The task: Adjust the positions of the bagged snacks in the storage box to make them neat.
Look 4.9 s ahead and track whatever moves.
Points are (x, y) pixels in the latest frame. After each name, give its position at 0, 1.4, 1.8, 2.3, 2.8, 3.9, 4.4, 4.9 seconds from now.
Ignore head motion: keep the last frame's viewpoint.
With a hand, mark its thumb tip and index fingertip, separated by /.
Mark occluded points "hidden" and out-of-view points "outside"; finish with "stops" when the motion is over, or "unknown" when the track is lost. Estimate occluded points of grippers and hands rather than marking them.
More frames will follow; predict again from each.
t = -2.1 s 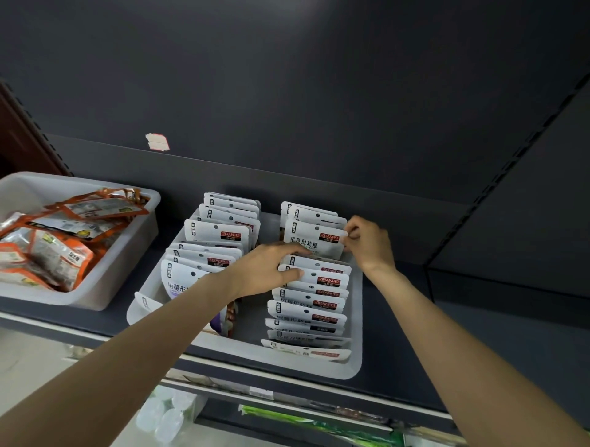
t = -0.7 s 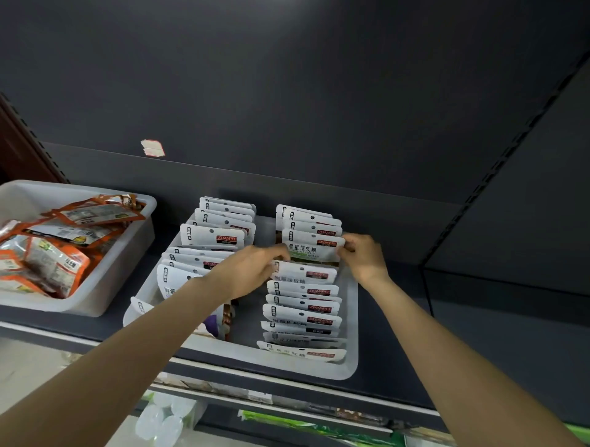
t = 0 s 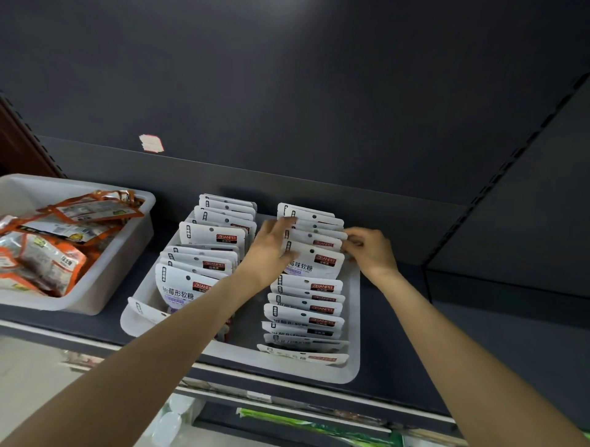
left hand: (295, 248)/(296, 216) (295, 239)/(300, 230) (288, 227)/(287, 225) (283, 203)/(275, 204) (294, 211)/(289, 209) (273, 264)/(266, 251) (296, 263)/(288, 248) (297, 236)/(297, 237)
right hand: (342, 242)/(334, 235) (340, 242)/(337, 248) (342, 242)/(336, 254) (341, 229)/(354, 216) (334, 243)/(347, 212) (343, 283)/(342, 260) (330, 279)/(335, 257) (328, 261)/(334, 247)

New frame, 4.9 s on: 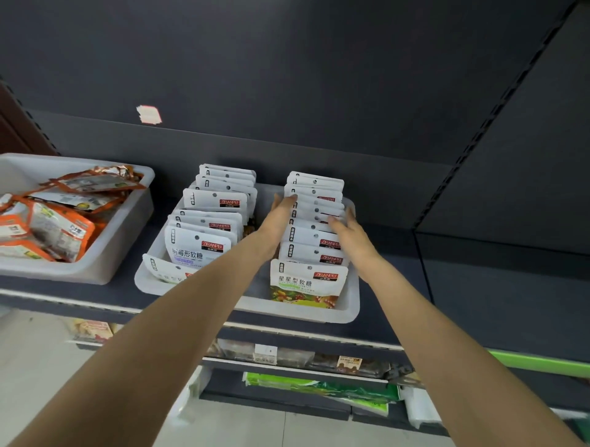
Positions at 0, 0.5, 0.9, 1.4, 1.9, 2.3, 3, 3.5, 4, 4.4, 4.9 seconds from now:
row of white candy pouches: (313, 241) (314, 242) (315, 242) (317, 240) (342, 229) stops
row of white candy pouches: (207, 223) (207, 223) (207, 223) (207, 223) (214, 229) (221, 226) (219, 228) (223, 229) (216, 230) (220, 220) (220, 220)
left hand: (297, 196)/(297, 200) (301, 175)/(309, 194) (306, 170)/(305, 180) (293, 179)/(290, 157) (173, 274)/(179, 207) (175, 249)/(176, 210) (197, 218)/(191, 186) (201, 188)/(193, 164) (202, 184)/(205, 160) (49, 174)/(62, 159) outside/(2, 191)
right hand: (327, 218)/(332, 207) (327, 201)/(338, 188) (323, 194)/(341, 174) (318, 183)/(323, 162) (198, 229)/(207, 203) (196, 258)/(237, 224) (207, 221)/(236, 196) (219, 186)/(239, 175) (215, 186)/(234, 163) (98, 172)/(96, 160) (14, 189)/(47, 175)

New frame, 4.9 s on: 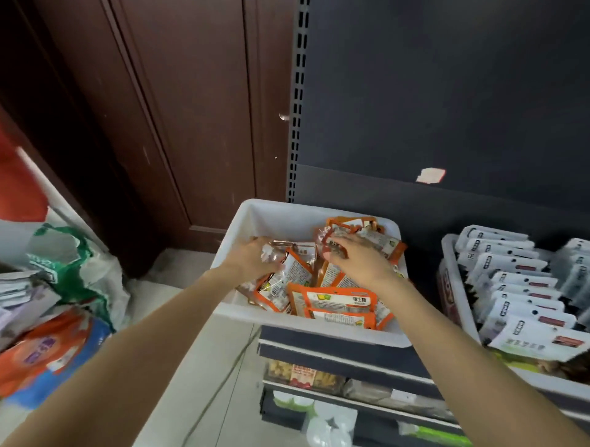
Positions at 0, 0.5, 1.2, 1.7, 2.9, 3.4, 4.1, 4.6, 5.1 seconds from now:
orange-edged snack packet: (285, 281) (286, 277) (276, 266) (298, 237) (343, 233) (353, 230) (374, 232) stops
clear stone candy packet: hidden hidden hidden hidden (299, 232) (299, 228) (294, 226) (292, 227) (293, 221)
clear stone candy packet: hidden hidden (246, 275) (246, 275) (277, 265) (274, 261) (270, 287) (271, 281) (287, 240)
left hand: (283, 264)/(272, 241) (290, 274)/(285, 242) (269, 239)/(274, 239) (271, 238)/(269, 223) (288, 232)/(290, 225) (285, 226)/(291, 220) (271, 259)/(264, 218) (266, 256)/(270, 256) (275, 220)/(283, 216)
right hand: (324, 250)/(330, 232) (323, 267)/(327, 241) (312, 245)/(321, 224) (310, 220)/(309, 214) (345, 240)/(354, 220) (337, 233)/(344, 216) (314, 209)/(312, 209) (315, 213)/(311, 208) (303, 220)/(302, 220)

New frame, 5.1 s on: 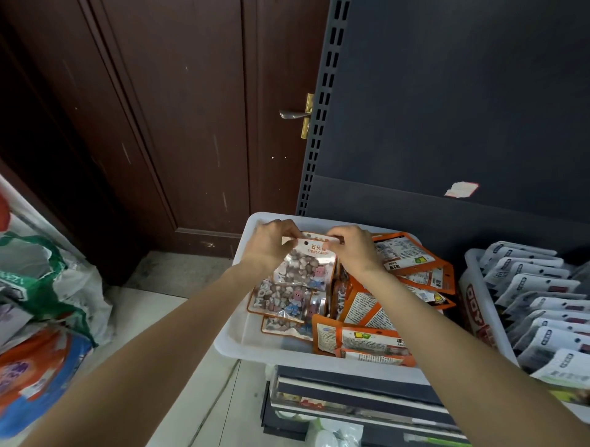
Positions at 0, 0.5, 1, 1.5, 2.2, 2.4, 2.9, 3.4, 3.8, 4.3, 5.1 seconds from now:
clear stone candy packet: (313, 241) (333, 224) (334, 208) (318, 213) (302, 269) (306, 275) (295, 265) (294, 268) (294, 269) (295, 262) (294, 253)
clear stone candy packet: (306, 263) (326, 253) (327, 239) (320, 241) (305, 277) (302, 279) (294, 286) (289, 290) (288, 293) (289, 287) (305, 276)
clear stone candy packet: (279, 300) (284, 296) (285, 301) (288, 271) (286, 305) (286, 309) (281, 312) (279, 316) (279, 318) (280, 317) (284, 308)
left hand: (293, 240)/(301, 235) (289, 299)/(294, 254) (290, 294)/(292, 266) (284, 258)/(291, 240) (281, 283)/(286, 224) (280, 295)/(290, 272) (275, 302)/(280, 282) (272, 310)/(280, 286) (273, 309)/(281, 286) (273, 305)/(278, 286) (278, 284)/(287, 249)
right hand: (325, 240)/(322, 239) (347, 231)/(348, 234) (356, 218)/(354, 218) (338, 226)/(334, 226) (314, 268)/(300, 263) (312, 259)/(305, 252) (293, 271)/(296, 250) (295, 280)/(299, 254) (295, 283)/(301, 254) (301, 245)/(298, 245) (304, 248)/(297, 245)

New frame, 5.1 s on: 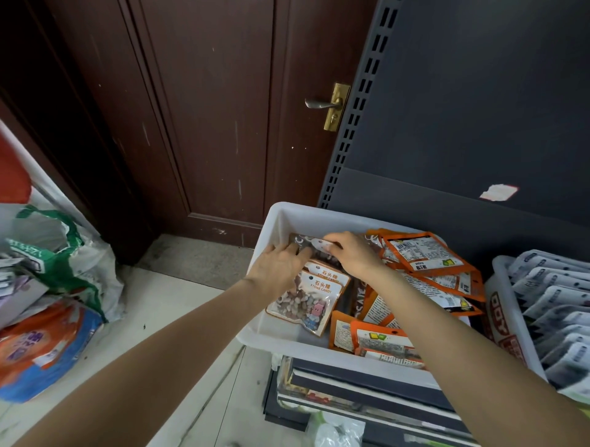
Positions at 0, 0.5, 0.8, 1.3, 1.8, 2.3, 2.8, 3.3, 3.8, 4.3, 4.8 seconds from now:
clear stone candy packet: (315, 246) (309, 249) (306, 250) (320, 235) (336, 237) (343, 230) (342, 227) (351, 234) (348, 245) (347, 244) (343, 245)
clear stone candy packet: (325, 271) (319, 256) (307, 258) (319, 243) (335, 246) (344, 241) (344, 242) (353, 242) (347, 253) (348, 253) (343, 252)
clear stone candy packet: (304, 301) (305, 289) (299, 286) (307, 275) (326, 276) (332, 289) (331, 290) (348, 269) (344, 284) (347, 278) (338, 276)
left hand: (298, 277)/(309, 242) (296, 255)/(298, 228) (291, 276)/(274, 216) (304, 264)/(290, 209) (318, 258)/(327, 217) (323, 266)/(328, 241) (312, 275)/(324, 245) (321, 246)/(328, 232) (321, 253)/(326, 241) (327, 254)/(321, 235) (319, 251)/(321, 230)
right hand: (327, 242)/(319, 238) (317, 265)/(318, 233) (319, 275)/(314, 246) (332, 247)/(334, 231) (355, 242)/(354, 244) (359, 241)/(357, 236) (363, 245)/(364, 232) (371, 237)/(364, 235) (358, 261)/(356, 260) (355, 254)/(354, 234) (346, 269)/(349, 240)

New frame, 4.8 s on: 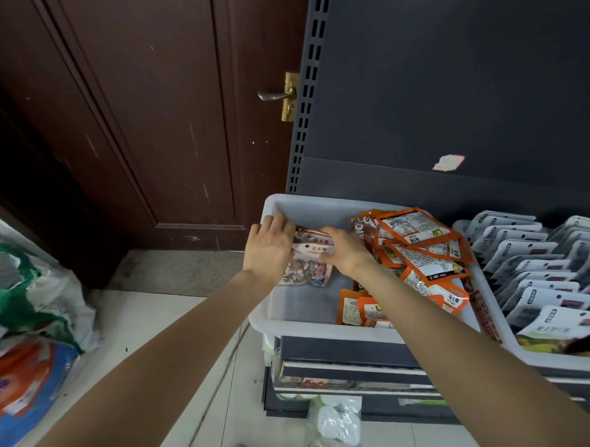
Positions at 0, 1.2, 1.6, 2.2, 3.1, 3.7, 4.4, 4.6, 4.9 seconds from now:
orange-edged snack packet: (416, 227) (416, 227) (416, 227) (416, 227) (431, 237) (438, 246) (450, 240) (474, 240) (474, 240)
clear stone candy packet: (313, 233) (337, 206) (337, 206) (337, 206) (337, 206) (337, 206) (337, 206) hidden hidden
clear stone candy packet: (313, 240) (336, 214) (336, 214) (336, 214) (336, 214) (336, 214) (336, 214) hidden hidden
clear stone candy packet: (306, 264) (387, 268) (387, 268) hidden hidden hidden hidden hidden hidden
clear stone candy packet: hidden (374, 242) (382, 221) (319, 278) (328, 298) stops
orange-edged snack packet: hidden (400, 218) (400, 218) (400, 218) (407, 206) (425, 218) stops
clear stone candy packet: hidden hidden hidden hidden (402, 239) (400, 241) (383, 229) (354, 205) (321, 247)
left hand: (292, 242)/(291, 222) (361, 225)/(359, 208) (348, 195)/(351, 196) (300, 246)/(308, 245) (377, 193)/(377, 193) (409, 248)/(409, 247) (376, 224)/(367, 203) (353, 194)/(357, 173) (334, 235)/(347, 224)
right hand: (320, 256)/(320, 227) (402, 251)/(403, 222) (404, 250)/(410, 221) (382, 237)/(387, 218) (428, 237)/(418, 230) (419, 244)/(424, 236) (422, 236)/(423, 221) (411, 235)/(411, 221) (404, 246)/(403, 228)

